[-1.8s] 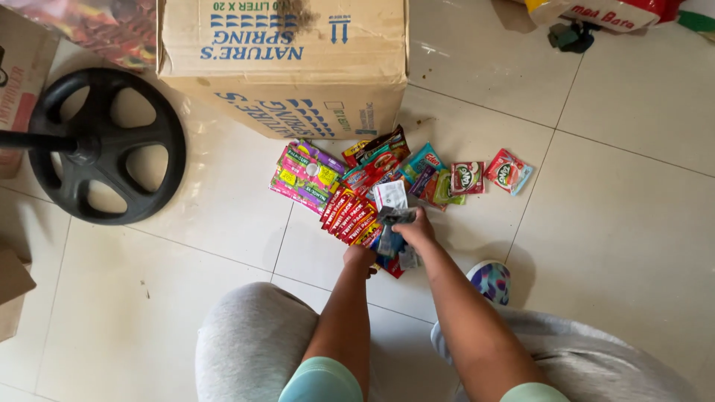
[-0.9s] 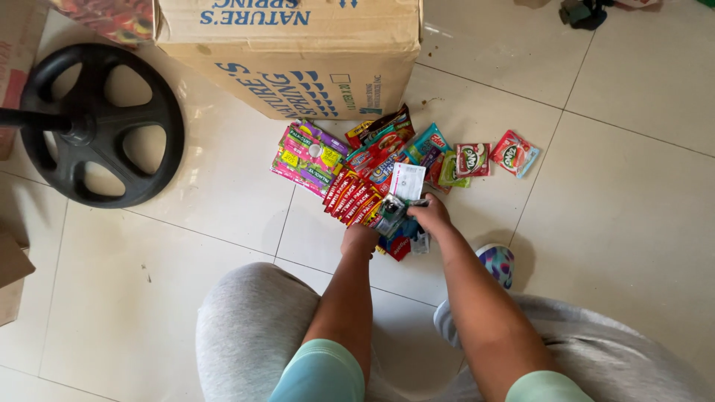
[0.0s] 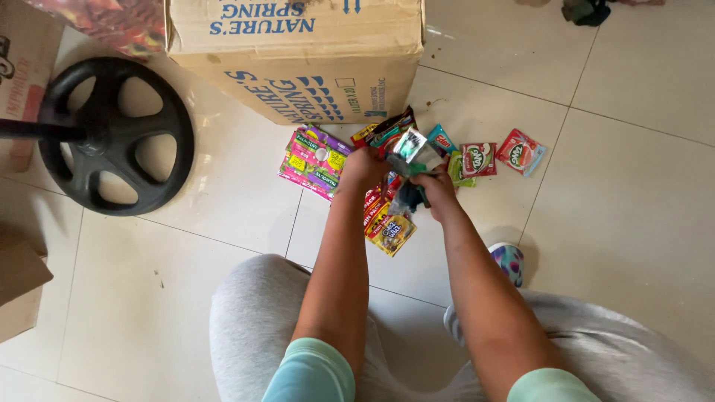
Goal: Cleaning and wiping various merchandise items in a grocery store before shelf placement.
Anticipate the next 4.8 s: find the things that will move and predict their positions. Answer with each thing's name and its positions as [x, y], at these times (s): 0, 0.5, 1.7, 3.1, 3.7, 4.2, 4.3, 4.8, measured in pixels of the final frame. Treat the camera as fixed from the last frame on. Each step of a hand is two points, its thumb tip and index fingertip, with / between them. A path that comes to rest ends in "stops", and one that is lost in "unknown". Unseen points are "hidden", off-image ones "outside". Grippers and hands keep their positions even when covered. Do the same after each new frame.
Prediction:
pink and white Pantene sachet: [421, 153] [425, 131] [429, 134] [530, 66] hidden hidden hidden hidden
dark teal cleaning cloth: [411, 197] [410, 170] [440, 162] [697, 54] hidden hidden hidden hidden
small dark green sachet: [410, 145] [436, 75] stops
green and silver sachet strip: [411, 166] [403, 153] [399, 164] [388, 161] stops
blue and red toothpaste sachet: [384, 186] [385, 129] [363, 141] stops
left hand: [390, 166]/[381, 162] [373, 151]/[363, 137] [398, 177]/[395, 171] [504, 49]/[541, 56] unknown
right hand: [415, 177]/[415, 163] [418, 152]/[425, 146] [436, 141]/[447, 142] outside unknown

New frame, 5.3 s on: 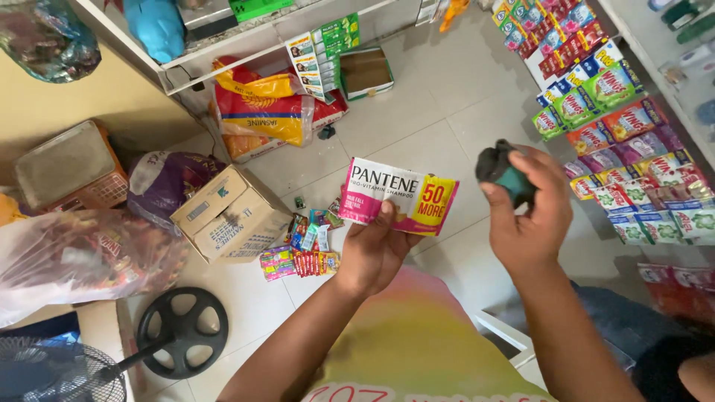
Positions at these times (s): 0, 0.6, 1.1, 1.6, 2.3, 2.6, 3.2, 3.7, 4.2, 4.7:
pink and white Pantene sachet: [398, 198] [415, 200] [413, 204] [420, 205] [409, 215] [405, 214] [386, 212] [382, 214] [378, 218] [374, 219]
dark teal cleaning cloth: [504, 173] [455, 204] [430, 228] [438, 225] [450, 218] [421, 237] [411, 235] [410, 232] [415, 230] [419, 218]
left hand: [387, 202]/[403, 188] [404, 212]/[425, 208] [395, 212]/[420, 204] [403, 214]/[428, 209] [394, 220]/[416, 210] [387, 223]/[411, 215] [369, 218]/[393, 208] [364, 215]/[391, 203] [362, 221]/[390, 206] [356, 222]/[377, 184]
right hand: [480, 188]/[509, 162] [443, 223]/[447, 201] [428, 248]/[419, 235] [431, 247]/[430, 228] [446, 232]/[443, 216] [415, 259]/[407, 245] [406, 251]/[396, 241] [414, 247]/[401, 236] [415, 244]/[400, 237] [425, 234]/[415, 220]

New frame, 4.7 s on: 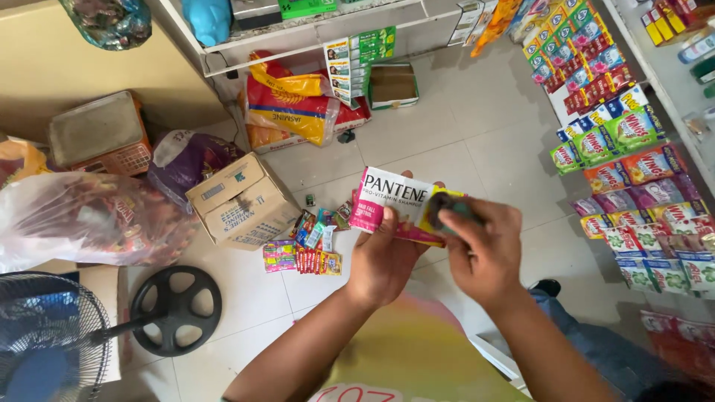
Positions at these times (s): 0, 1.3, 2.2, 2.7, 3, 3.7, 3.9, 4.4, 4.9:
pink and white Pantene sachet: [404, 208] [413, 202] [440, 177] [457, 176] [457, 187] [465, 179] [461, 186] [467, 190] [471, 188]
dark teal cleaning cloth: [449, 213] [428, 220] [496, 180] [480, 203] [507, 175] [495, 192] [524, 165] [514, 171] [524, 168]
left hand: [388, 208]/[411, 175] [391, 199]/[423, 177] [423, 167]/[451, 145] [437, 180]/[458, 154] [437, 181]/[464, 159] [442, 179]/[474, 154] [436, 180]/[458, 155] [438, 185]/[467, 160] [443, 181]/[463, 155]
right hand: [451, 230]/[447, 214] [432, 245]/[414, 230] [495, 197]/[489, 183] [471, 217]/[468, 203] [499, 188]/[504, 171] [485, 210]/[483, 201] [509, 180]/[515, 160] [500, 181]/[512, 160] [506, 180]/[523, 158]

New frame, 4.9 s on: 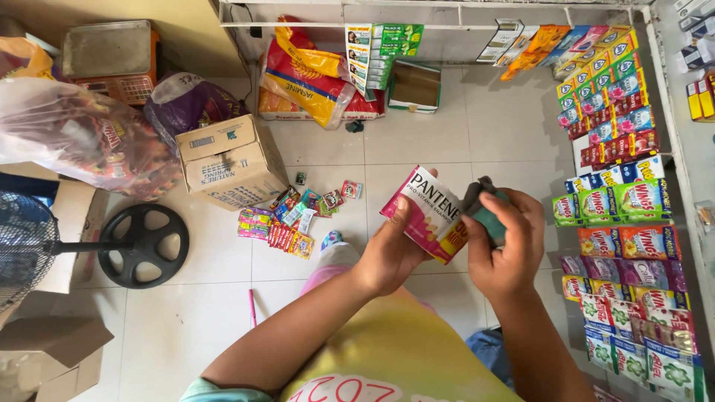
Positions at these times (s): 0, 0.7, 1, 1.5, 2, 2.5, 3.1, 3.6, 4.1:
pink and white Pantene sachet: [428, 213] [457, 205] [480, 212] [514, 224] [530, 226] [510, 255] [470, 261] [446, 270] [445, 268]
dark teal cleaning cloth: [485, 208] [431, 224] [484, 212] [523, 250] [536, 255] [539, 266] [522, 268] [512, 289] [503, 282]
left hand: [399, 198]/[434, 177] [398, 192]/[460, 179] [440, 211]/[499, 223] [489, 211]/[523, 222] [487, 225]/[537, 206] [466, 216]/[478, 257] [464, 211]/[517, 257] [457, 232]/[488, 266] [483, 251]/[506, 265]
right hand: [466, 215]/[484, 197] [437, 234]/[441, 212] [477, 222]/[504, 197] [508, 262]/[531, 245] [505, 252]/[544, 227] [508, 265]/[567, 235] [493, 288]/[514, 237] [494, 303]/[500, 255] [487, 305]/[483, 261]

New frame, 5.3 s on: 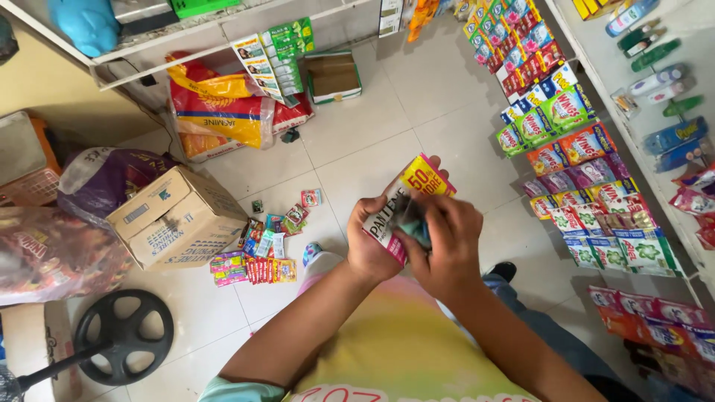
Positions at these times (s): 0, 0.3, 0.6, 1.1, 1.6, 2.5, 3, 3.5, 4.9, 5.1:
pink and white Pantene sachet: [407, 209] [419, 221] [417, 222] [411, 223] [400, 198] [405, 198] [404, 212] [396, 235] [406, 207] [411, 215]
dark teal cleaning cloth: [412, 220] [452, 192] [432, 207] [414, 225] [397, 234] [391, 239] [435, 176] [422, 198] [408, 191] [427, 170]
left hand: [378, 200]/[430, 165] [396, 216]/[435, 180] [393, 217]/[434, 177] [384, 219]/[422, 176] [361, 185]/[407, 154] [337, 174]/[414, 151] [343, 179]/[422, 162] [383, 191]/[419, 175] [378, 193]/[409, 173] [392, 209]/[416, 169]
right hand: [402, 232]/[420, 195] [435, 204]/[458, 175] [420, 218]/[441, 190] [421, 237]/[417, 201] [393, 245]/[398, 210] [396, 248]/[378, 218] [431, 179]/[441, 152] [426, 209]/[419, 174] [408, 205]/[405, 170] [427, 184]/[431, 147]

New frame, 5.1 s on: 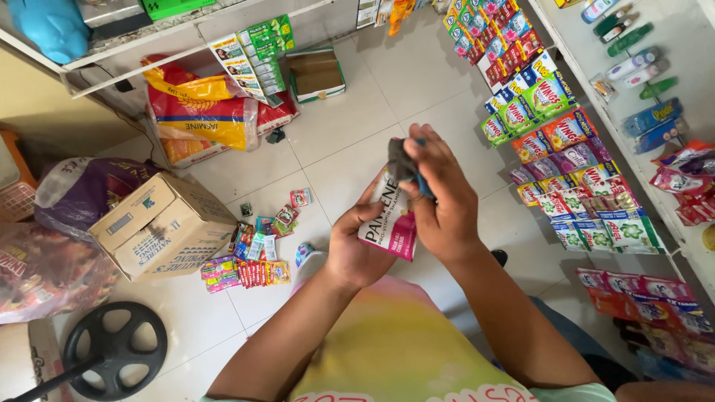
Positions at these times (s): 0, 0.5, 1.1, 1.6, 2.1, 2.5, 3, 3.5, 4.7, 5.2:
pink and white Pantene sachet: [394, 211] [382, 194] [402, 211] [398, 194] [405, 194] [389, 191] [378, 186] [372, 182] [385, 239] [362, 220]
dark teal cleaning cloth: [407, 165] [369, 234] [430, 167] [407, 195] [403, 195] [385, 243] [405, 235] [407, 229] [425, 196] [434, 158]
left hand: [375, 206]/[398, 164] [322, 168]/[385, 142] [383, 205]/[408, 167] [363, 178]/[398, 158] [374, 182]/[405, 158] [341, 165]/[398, 139] [329, 160]/[382, 138] [334, 164]/[368, 141] [375, 200]/[392, 204] [320, 176]/[388, 166]
right hand: [408, 179]/[409, 142] [376, 247]/[360, 224] [427, 180]/[427, 148] [408, 209]/[402, 181] [400, 203]/[407, 173] [386, 252]/[381, 225] [394, 250]/[394, 223] [393, 241]/[403, 209] [423, 216]/[402, 180] [416, 175]/[428, 143]

